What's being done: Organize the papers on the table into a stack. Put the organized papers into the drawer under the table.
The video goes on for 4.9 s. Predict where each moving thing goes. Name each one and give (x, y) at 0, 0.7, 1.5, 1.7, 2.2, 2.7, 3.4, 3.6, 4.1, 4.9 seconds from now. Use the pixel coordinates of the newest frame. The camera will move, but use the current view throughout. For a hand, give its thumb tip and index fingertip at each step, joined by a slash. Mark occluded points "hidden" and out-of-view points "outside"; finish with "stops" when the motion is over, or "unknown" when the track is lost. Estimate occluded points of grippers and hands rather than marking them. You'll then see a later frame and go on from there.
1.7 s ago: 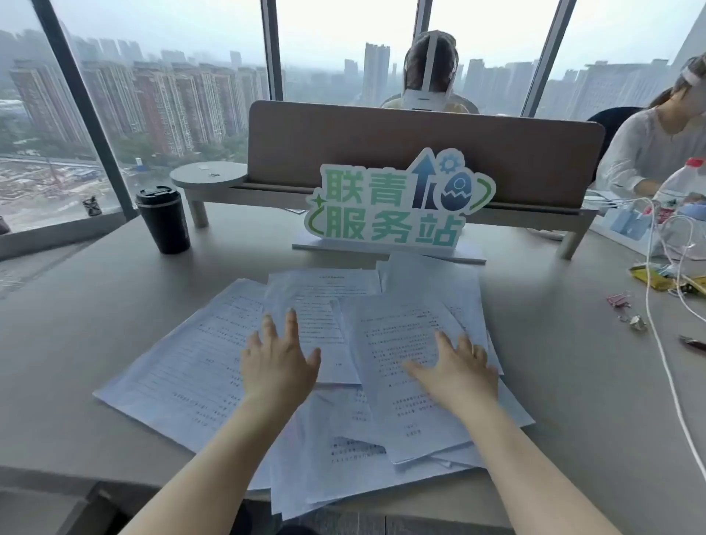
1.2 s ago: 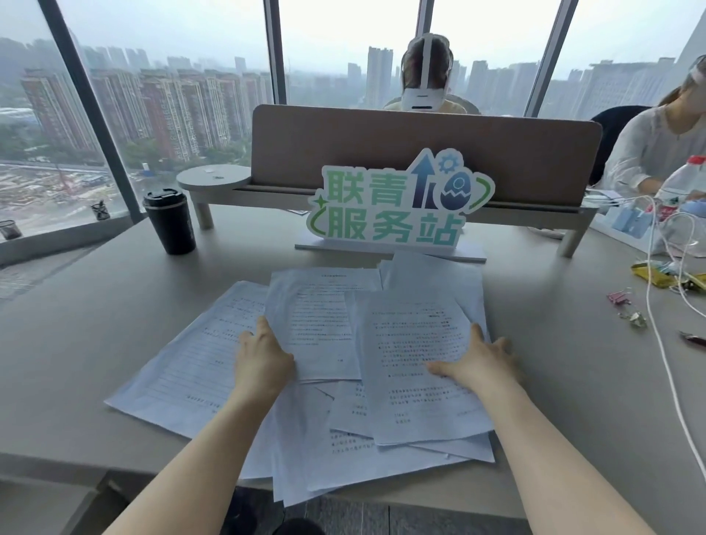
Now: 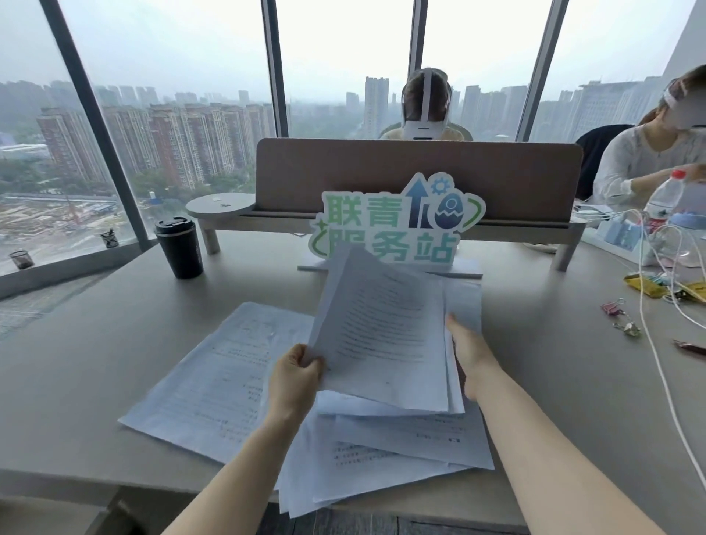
stack of white printed papers: (381, 347) (377, 368) (377, 399) (361, 393) (361, 385) (371, 225) (359, 292) (358, 290) (361, 299) (359, 302)
left hand: (318, 366)/(320, 369) (238, 356)/(199, 344) (303, 376)/(282, 380) (312, 381)/(299, 374) (315, 380)/(310, 368) (317, 257)/(307, 249) (329, 296)/(316, 277) (320, 293)/(315, 289) (325, 256)/(310, 259) (293, 297)/(286, 291)
right hand: (434, 317)/(426, 330) (477, 350)/(473, 348) (435, 368)/(434, 350) (414, 377)/(420, 373) (408, 376)/(416, 375) (420, 246)/(415, 224) (395, 262)/(403, 246) (411, 250)/(424, 228) (419, 268)/(433, 276) (441, 308)/(440, 295)

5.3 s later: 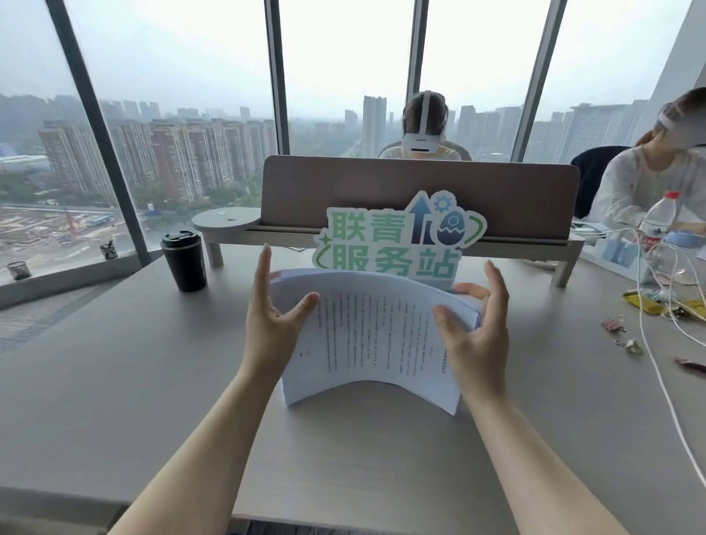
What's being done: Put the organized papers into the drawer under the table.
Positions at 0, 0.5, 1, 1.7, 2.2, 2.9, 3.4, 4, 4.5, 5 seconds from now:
stack of white printed papers: (372, 334) (372, 336) (366, 343) (315, 344) (30, 421) outside outside outside outside outside
beige cabinet drawer: (44, 529) (44, 529) (44, 529) (44, 529) (44, 529) (44, 529) (44, 529) (44, 529) (44, 529) outside
left hand: (316, 293)/(270, 245) (309, 299)/(279, 269) (304, 336)/(300, 328) (250, 393)/(252, 388) outside outside outside outside outside outside
right hand: (438, 303)/(482, 263) (464, 300)/(465, 290) (424, 344)/(422, 338) (393, 375)/(387, 364) (175, 408)/(167, 396) outside outside outside outside outside

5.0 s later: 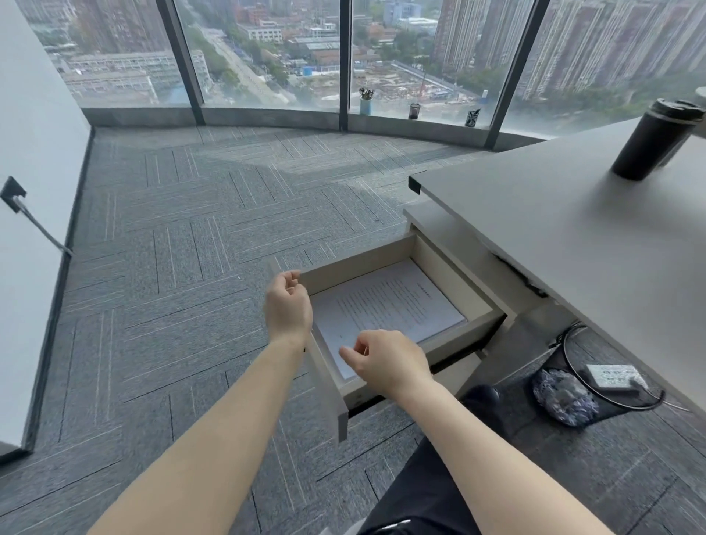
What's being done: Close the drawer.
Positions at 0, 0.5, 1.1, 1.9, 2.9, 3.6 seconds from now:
beige cabinet drawer: (381, 320) (379, 332) (393, 320) (415, 303) (438, 282) (445, 279)
left hand: (295, 288)/(301, 276) (299, 329)/(304, 339) (325, 321)/(332, 325) (386, 301)/(381, 307) (438, 282)/(431, 287) (437, 289)/(446, 282)
right hand: (343, 343)/(360, 360) (323, 413)/(356, 422) (356, 393)/(369, 399) (419, 363)/(436, 358) (467, 335)/(509, 335) (486, 323)/(512, 326)

